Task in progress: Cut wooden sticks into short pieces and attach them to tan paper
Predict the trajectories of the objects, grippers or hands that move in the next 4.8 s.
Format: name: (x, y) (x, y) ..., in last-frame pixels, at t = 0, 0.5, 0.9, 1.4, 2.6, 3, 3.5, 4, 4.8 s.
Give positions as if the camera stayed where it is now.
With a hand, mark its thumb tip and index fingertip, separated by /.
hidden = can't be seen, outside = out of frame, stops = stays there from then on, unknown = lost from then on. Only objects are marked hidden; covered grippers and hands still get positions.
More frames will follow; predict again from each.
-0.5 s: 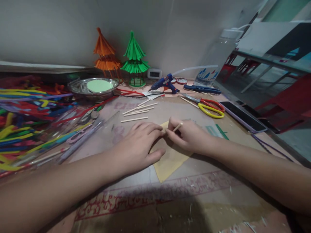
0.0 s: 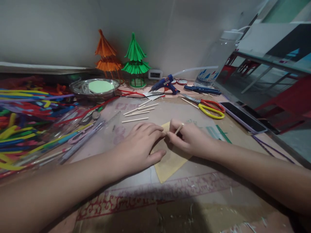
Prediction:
tan sandpaper sheet: (170, 150) (170, 150) (170, 150) (170, 150) (170, 150) (170, 150) (170, 150) (170, 150) (166, 144)
short wooden stick: (177, 131) (175, 125) (178, 121) (171, 122) (195, 113) (182, 126) (192, 107) (179, 115) (210, 155)
left hand: (164, 151)/(163, 137) (163, 151)/(163, 137) (163, 146)/(165, 136) (160, 133)/(164, 137) (162, 137)/(163, 124) (171, 148)/(164, 137) (180, 199)/(173, 201) (167, 156)/(169, 141) (160, 146)/(163, 136)
right hand: (166, 132)/(172, 135) (166, 132)/(172, 134) (166, 123)/(174, 123) (170, 121)/(170, 123) (192, 100)/(194, 119) (181, 116)/(179, 132) (190, 101)/(186, 113) (173, 114)/(176, 119) (203, 149)/(206, 156)

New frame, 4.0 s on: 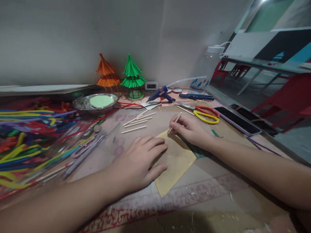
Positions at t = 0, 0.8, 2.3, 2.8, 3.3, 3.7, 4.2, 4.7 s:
tan sandpaper sheet: (168, 159) (163, 152) (167, 162) stops
short wooden stick: (174, 124) (204, 162) (173, 126) (173, 128) (174, 128) (175, 128) (175, 128) (175, 131)
left hand: (166, 165)/(168, 150) (159, 155)/(162, 145) (163, 162)/(168, 151) (163, 164)/(169, 153) (166, 166)/(169, 152) (164, 164)/(169, 153) stops
right hand: (169, 123)/(172, 128) (196, 156)/(201, 162) (168, 130)/(170, 134) (167, 129)/(170, 135) (169, 127)/(172, 135) (170, 125)/(174, 133) (169, 126)/(173, 134) (168, 130)/(172, 138)

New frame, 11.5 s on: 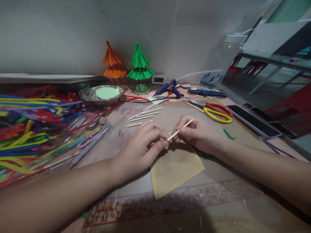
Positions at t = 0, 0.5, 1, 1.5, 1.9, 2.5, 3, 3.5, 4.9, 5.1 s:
short wooden stick: (180, 130) (178, 136) (188, 108) (192, 104) stops
short wooden stick: (139, 124) (139, 124) (139, 124) (141, 125) (158, 110) (184, 122) (177, 125) (176, 133) (183, 125) (180, 125)
left hand: (166, 140)/(168, 145) (165, 137)/(165, 147) (171, 155)/(178, 153) (171, 158)/(175, 149) (170, 157)/(176, 149) (168, 148)/(174, 149) (169, 143)/(173, 146) (169, 147)/(170, 152) (169, 158)/(175, 145) (169, 159)/(174, 146)
right hand: (179, 130)/(180, 131) (173, 137)/(176, 137) (186, 110)/(185, 109) (145, 122)/(147, 127) (159, 115)/(159, 118) (178, 123)/(178, 129) (176, 124)/(172, 129) (169, 139)/(168, 142) (178, 126)/(179, 130) (176, 127)/(179, 131)

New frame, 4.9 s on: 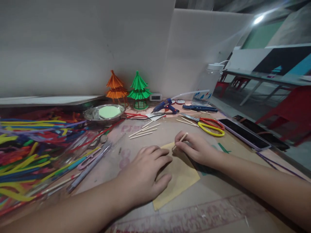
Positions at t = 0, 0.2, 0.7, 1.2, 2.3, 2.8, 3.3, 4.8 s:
tan sandpaper sheet: (172, 173) (172, 173) (172, 173) (172, 173) (172, 173) (172, 173) (172, 173) (160, 163)
short wooden stick: (180, 142) (177, 141) (180, 144) (178, 139) (179, 140) (177, 139) (176, 137) (190, 121)
left hand: (169, 176)/(174, 161) (169, 177)/(173, 163) (169, 176)/(173, 163) (169, 175)/(173, 163) (169, 176)/(173, 163) (169, 175)/(173, 163) (169, 175)/(173, 163) (157, 161)/(160, 155)
right hand: (175, 143)/(177, 146) (174, 143)/(176, 147) (174, 144)/(176, 151) (174, 144)/(176, 150) (174, 141)/(176, 148) (172, 139)/(172, 145) (172, 139)/(173, 146) (183, 132)/(188, 144)

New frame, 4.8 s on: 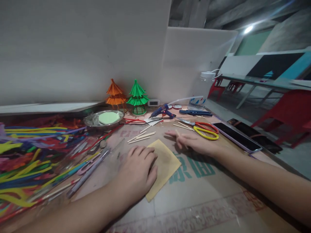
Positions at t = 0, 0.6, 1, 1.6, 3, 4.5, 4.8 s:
tan sandpaper sheet: (157, 166) (150, 161) (161, 171) (165, 182) stops
short wooden stick: hidden (187, 143) (176, 144) (176, 151) (172, 148) (178, 140) (178, 140)
left hand: (154, 165)/(157, 159) (149, 163)/(151, 158) (162, 179)/(165, 163) (165, 189)/(167, 172) (166, 190)/(168, 172) (164, 186)/(167, 171) (164, 186)/(167, 172)
right hand: (178, 137)/(183, 147) (188, 149)/(195, 164) (170, 145)/(172, 151) (171, 152)/(172, 158) (168, 153)/(171, 160) (174, 135)/(176, 143) (173, 135)/(177, 145)

